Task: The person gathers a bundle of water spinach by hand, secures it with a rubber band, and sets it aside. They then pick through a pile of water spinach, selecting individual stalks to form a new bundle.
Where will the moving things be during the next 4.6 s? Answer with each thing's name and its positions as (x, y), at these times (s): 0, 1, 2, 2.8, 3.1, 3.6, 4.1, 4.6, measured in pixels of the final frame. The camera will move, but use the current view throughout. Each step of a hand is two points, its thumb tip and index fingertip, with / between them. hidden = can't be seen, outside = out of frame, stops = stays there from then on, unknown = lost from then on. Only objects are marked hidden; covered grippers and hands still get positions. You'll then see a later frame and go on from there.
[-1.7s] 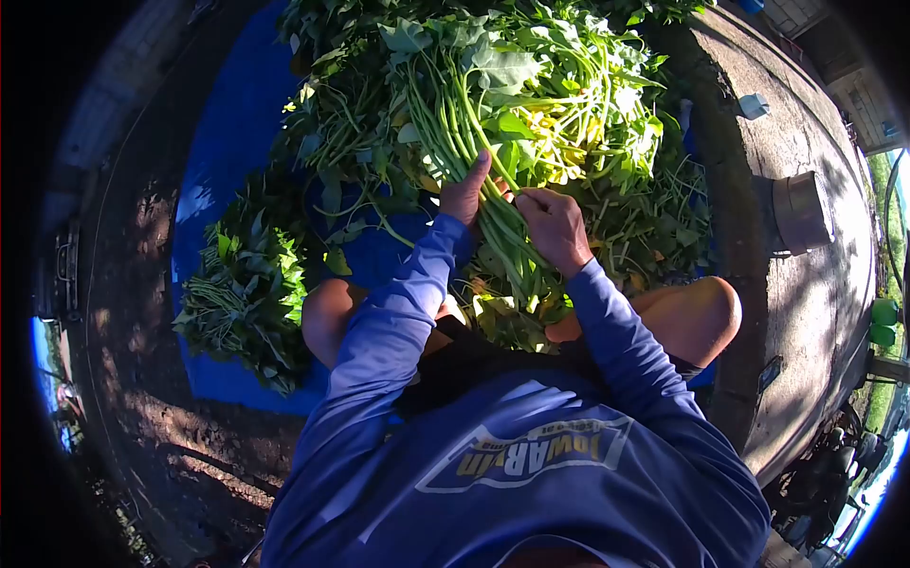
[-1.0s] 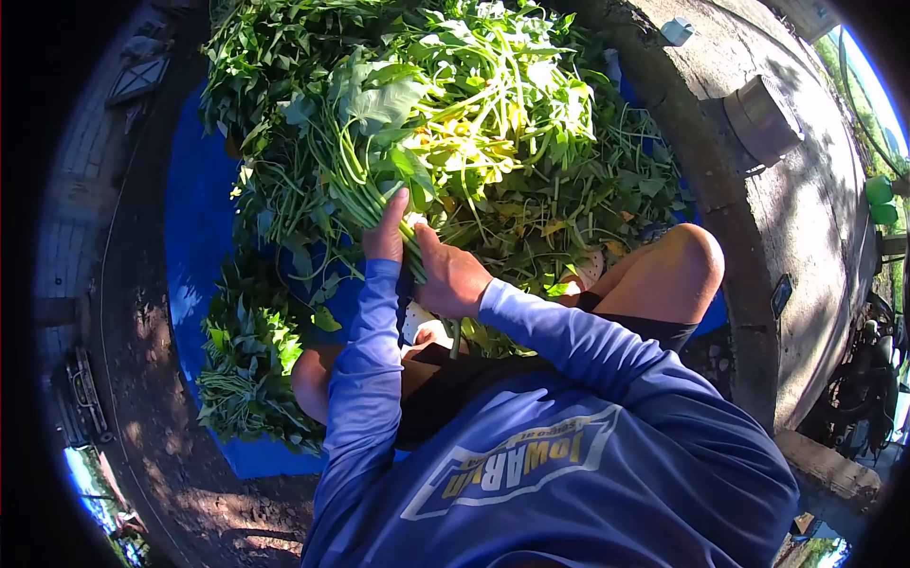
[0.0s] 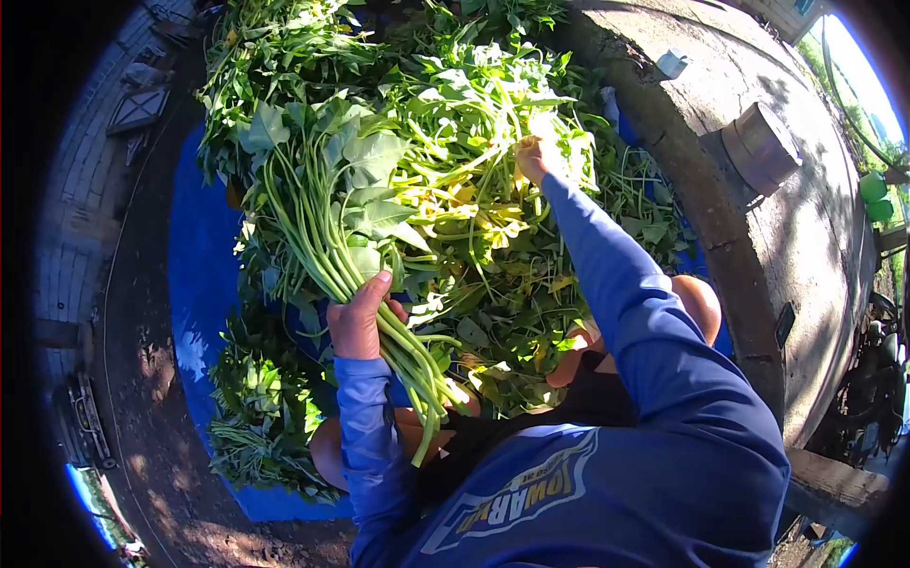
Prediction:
bundle of water spinach: (330, 256) (364, 250) (369, 264) (359, 251) (364, 246) (366, 258) (363, 266) (381, 259)
water spinach stalk: (523, 139) (511, 65) (390, 261) hidden hidden hidden hidden hidden
water spinach stalk: hidden hidden hidden outside (494, 30) (361, 94) (383, 255) hidden
left hand: (384, 272)/(385, 278) (407, 263)/(404, 267) (402, 273)/(403, 274) (398, 266)/(399, 267) (403, 263)/(406, 266) (408, 265)/(409, 267) (391, 272)/(406, 271) (431, 291)/(412, 278)
right hand: (516, 147)/(522, 144) (570, 127)/(569, 114) (425, 294)/(422, 280) (487, 41)/(491, 37) (512, 82)/(520, 35) (430, 152)/(390, 105) (441, 309)/(428, 283) (396, 200)/(407, 195)

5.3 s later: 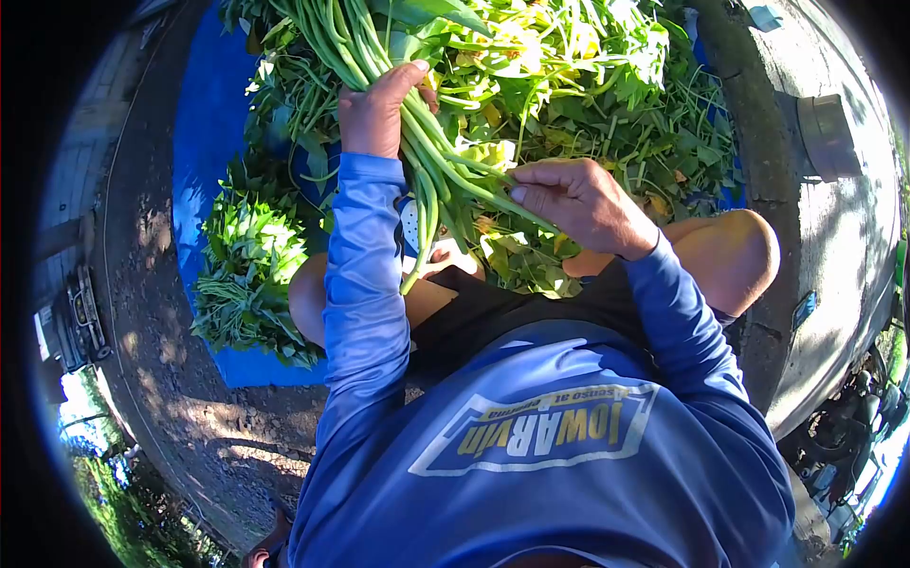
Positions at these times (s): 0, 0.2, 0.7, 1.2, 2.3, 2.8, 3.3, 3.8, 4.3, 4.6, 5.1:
bundle of water spinach: (373, 71) (366, 63) (317, 83) (309, 87) (197, 121) (189, 146) (189, 136) (199, 121) (191, 127) (196, 121) (212, 133)
clump of loose water spinach: hidden hidden hidden hidden outside outside outside outside outside outside (507, 13)
left hand: (420, 66)/(424, 72) (414, 64)/(416, 66) (373, 58)/(374, 70) (343, 60)/(346, 71) (217, 91)/(230, 95) (199, 121)/(219, 122) (202, 113)/(221, 118) (210, 105)/(229, 106) (206, 104)/(227, 109) (207, 100)/(233, 107) (222, 107)/(241, 114)
right hand: (518, 190)/(512, 180) (510, 209)/(508, 211) (476, 217)/(476, 217) (506, 176)/(492, 139) (419, 2)/outside outside outside outside outside outside (499, 109)/(536, 25)

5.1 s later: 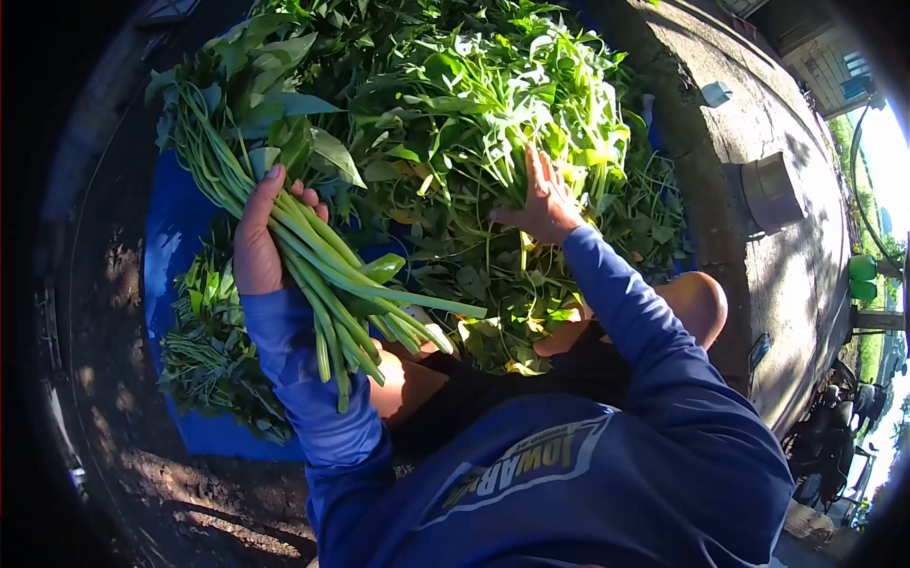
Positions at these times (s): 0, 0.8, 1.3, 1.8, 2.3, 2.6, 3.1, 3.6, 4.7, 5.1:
bundle of water spinach: (256, 192) (371, 154) (415, 148) (423, 168) (376, 155) (394, 153) (386, 147) (365, 149) (368, 139) (409, 149)
water spinach stalk: hidden (600, 87) (576, 52) (457, 149) hidden hidden hidden hidden hidden hidden
water spinach stalk: hidden hidden hidden hidden hidden hidden hidden hidden (626, 54) (485, 107)
left hand: (273, 168)/(286, 181) (427, 181)/(424, 183) (468, 196)/(448, 180) (471, 189)/(463, 184) (420, 178)/(420, 178) (435, 172)/(431, 169) (425, 168)/(424, 168) (410, 160)/(404, 165) (425, 177)/(406, 164) (462, 183)/(461, 183)
right hand: (497, 209)/(534, 134) (616, 135)/(610, 123) (609, 150)/(611, 127) (489, 226)/(485, 211) (558, 234)/(546, 211) (508, 308)/(500, 289) (479, 197)/(479, 191) (557, 169)/(560, 165) (652, 117)/(645, 101) (529, 203)/(532, 177)

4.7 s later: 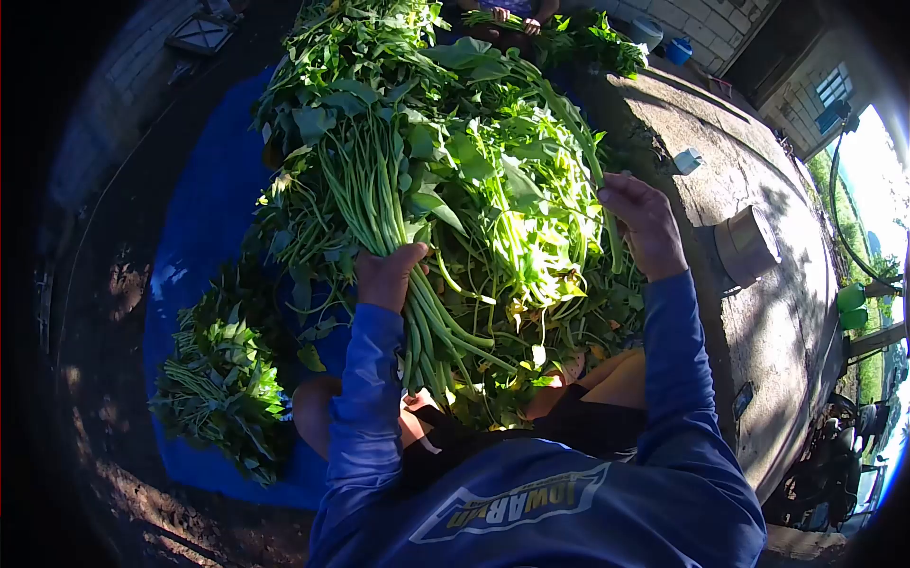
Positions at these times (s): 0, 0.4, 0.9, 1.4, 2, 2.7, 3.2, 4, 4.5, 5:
bundle of water spinach: (377, 213) (409, 224) (418, 246) (344, 219) (365, 223) (388, 218) (415, 244) (417, 245) (409, 240) (397, 236)
water spinach stalk: (583, 142) (469, 193) (455, 252) hidden hidden hidden hidden hidden hidden hidden
water spinach stalk: hidden hidden hidden hidden (541, 187) (582, 105) (446, 251) hidden hidden hidden
left hand: (421, 248)/(406, 237) (451, 255)/(450, 256) (446, 262)/(442, 259) (382, 237)/(374, 241) (406, 246)/(399, 249) (429, 248)/(421, 247) (438, 255)/(451, 262) (443, 271)/(446, 272) (433, 249)/(436, 254) (423, 244)/(421, 248)
right hand: (604, 194)/(600, 181) (502, 271)/(506, 250) (467, 316)/(469, 308) (542, 246)/(542, 240) (576, 195)/(567, 195) (604, 180)/(604, 167) (485, 312)/(482, 291) (484, 261)/(476, 264) (555, 319)/(551, 308) (563, 355)/(560, 337)

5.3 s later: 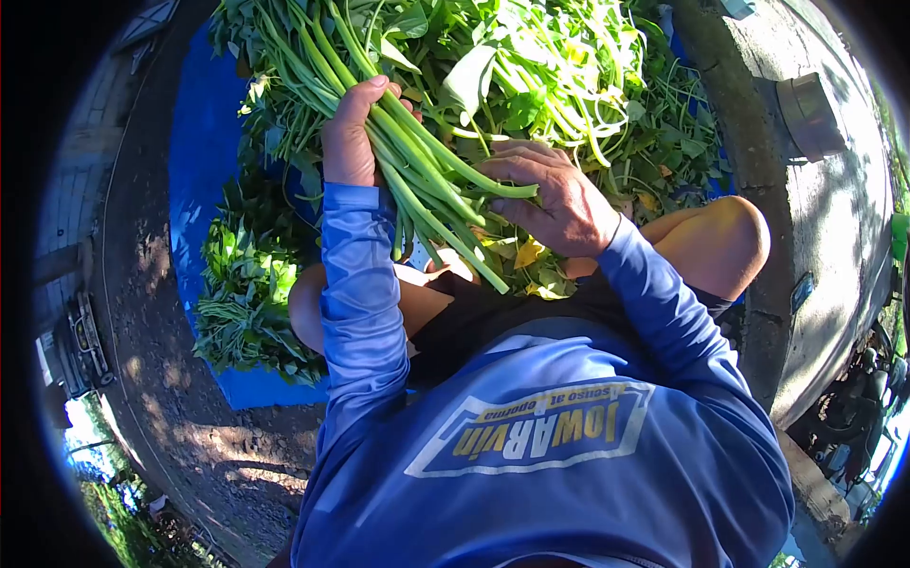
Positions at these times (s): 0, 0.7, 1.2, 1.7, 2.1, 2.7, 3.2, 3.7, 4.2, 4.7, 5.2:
bundle of water spinach: (348, 85) (400, 86) (394, 93) (391, 83) (394, 91) (229, 62) (311, 71) (332, 69) (351, 77) (376, 101) (311, 100)
water spinach stalk: hidden hidden (451, 36) (413, 50) hidden hidden hidden hidden hidden hidden hidden
water spinach stalk: hidden hidden hidden hidden hidden hidden hidden outside outside (393, 81) hidden
left hand: (375, 79)/(388, 88) (435, 89)/(426, 83) (443, 102)/(446, 105) (447, 108)/(449, 108) (444, 110)/(442, 110) (352, 91)/(326, 80) (371, 86)/(353, 79) (390, 82)/(384, 83) (410, 79)/(403, 81) (409, 102)/(431, 112) (349, 85)/(351, 91)
right hand: (505, 200)/(486, 167) (466, 142)/(476, 129) (497, 110)/(492, 90) (477, 114)/(469, 93) (461, 162)/(455, 139) (582, 112)/(580, 96) (581, 104)/(583, 100) (592, 47)/(588, 36) (510, 33)/(510, 9) (438, 136)/(438, 123) (516, 211)/(512, 196)

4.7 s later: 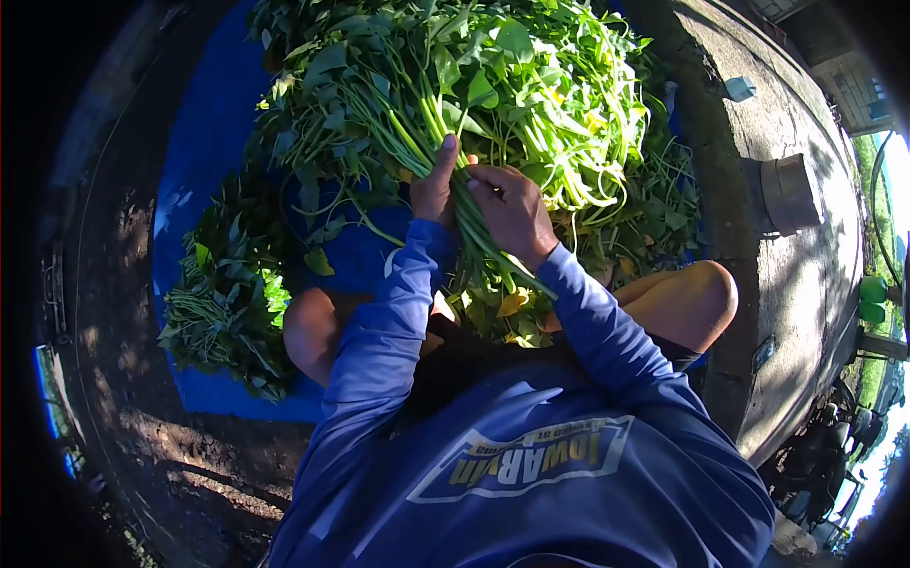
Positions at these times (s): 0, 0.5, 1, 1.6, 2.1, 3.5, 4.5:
bundle of water spinach: (419, 135) (363, 117) (397, 113) (386, 109) (394, 109) (418, 119) (391, 100)
water spinach stalk: hidden hidden (573, 119) (652, 63) (587, 80) hidden hidden
left hand: (448, 143)/(463, 157) (403, 114)/(400, 119) (437, 126)/(433, 129) (431, 124)/(432, 129) (438, 127)/(435, 130) (456, 135)/(461, 137) (431, 122)/(427, 123)
right hand: (474, 184)/(474, 170) (533, 264)/(530, 250) (580, 128)/(585, 116) (691, 96)/(670, 84) (593, 148)/(591, 127) (531, 190)/(529, 182) (581, 150)/(585, 146)

